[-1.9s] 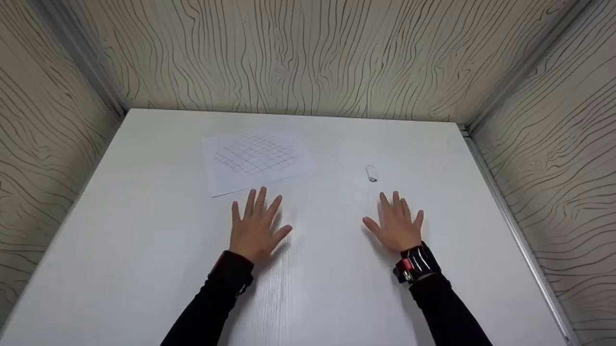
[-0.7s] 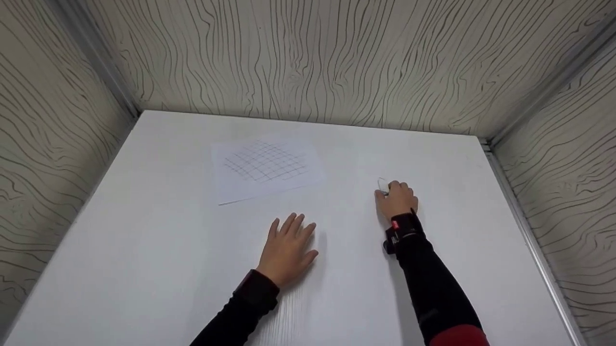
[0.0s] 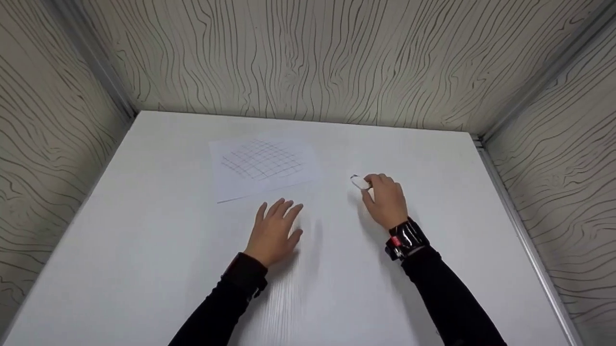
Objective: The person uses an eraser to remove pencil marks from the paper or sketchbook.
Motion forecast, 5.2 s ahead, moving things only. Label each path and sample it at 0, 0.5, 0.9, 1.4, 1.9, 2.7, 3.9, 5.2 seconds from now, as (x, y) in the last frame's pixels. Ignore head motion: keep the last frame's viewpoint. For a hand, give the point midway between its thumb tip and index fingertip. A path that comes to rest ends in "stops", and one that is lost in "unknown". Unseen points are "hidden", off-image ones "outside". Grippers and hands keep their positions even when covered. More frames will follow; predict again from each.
small white eraser: (360, 182) (325, 209) (320, 219) (322, 225) (336, 221) (341, 222) (366, 220) (353, 218)
paper with pencil crosshatching: (264, 164) (264, 164) (264, 164) (264, 164) (264, 164) (268, 168) (328, 201) (324, 200)
left hand: (309, 225) (318, 222) (320, 229) (322, 235) (279, 213) (254, 211) (306, 243) (307, 243)
right hand: (371, 194) (338, 219) (330, 231) (329, 237) (346, 235) (349, 236) (372, 232) (357, 232)

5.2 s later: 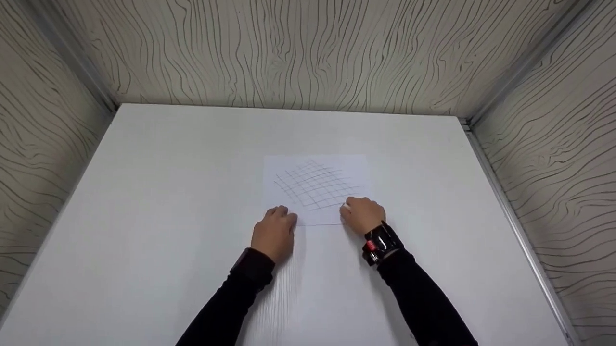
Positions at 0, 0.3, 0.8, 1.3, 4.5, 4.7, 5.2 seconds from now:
small white eraser: (346, 205) (339, 208) (338, 207) (336, 207) (333, 208) (349, 205) (346, 204)

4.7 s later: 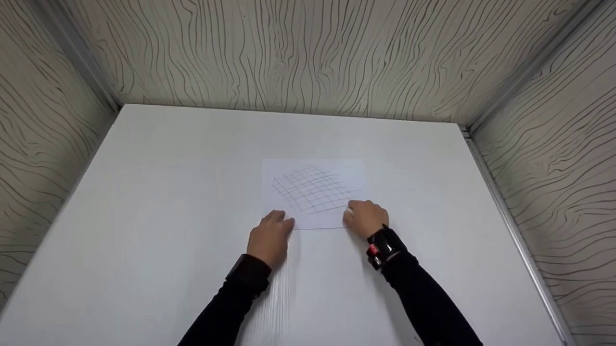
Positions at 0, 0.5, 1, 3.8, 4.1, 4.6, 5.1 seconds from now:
small white eraser: (348, 210) (346, 208) (350, 207) (356, 199) (347, 202) (344, 204) hidden
right hand: (356, 223) (355, 221) (363, 218) (361, 211) (354, 213) (353, 214) unknown

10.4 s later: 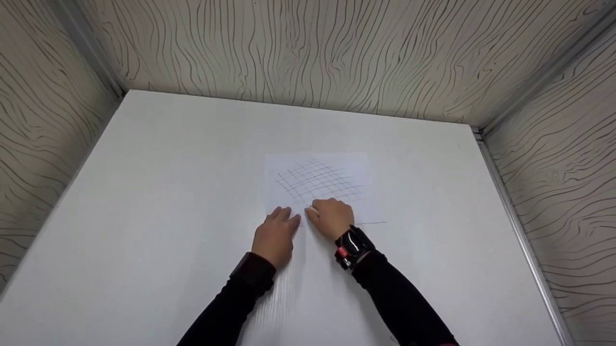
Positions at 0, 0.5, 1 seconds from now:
small white eraser: (354, 200) (343, 203) (334, 205)

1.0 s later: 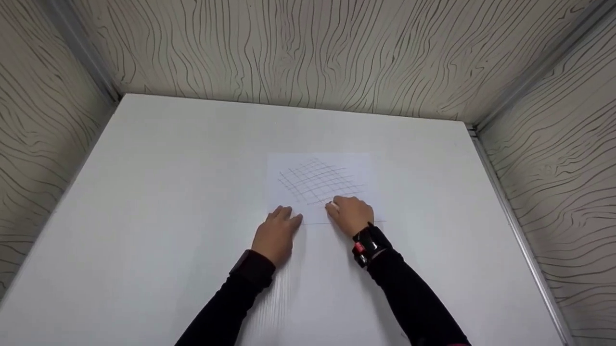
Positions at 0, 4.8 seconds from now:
small white eraser: (332, 204) (315, 209)
right hand: (339, 217) (324, 222)

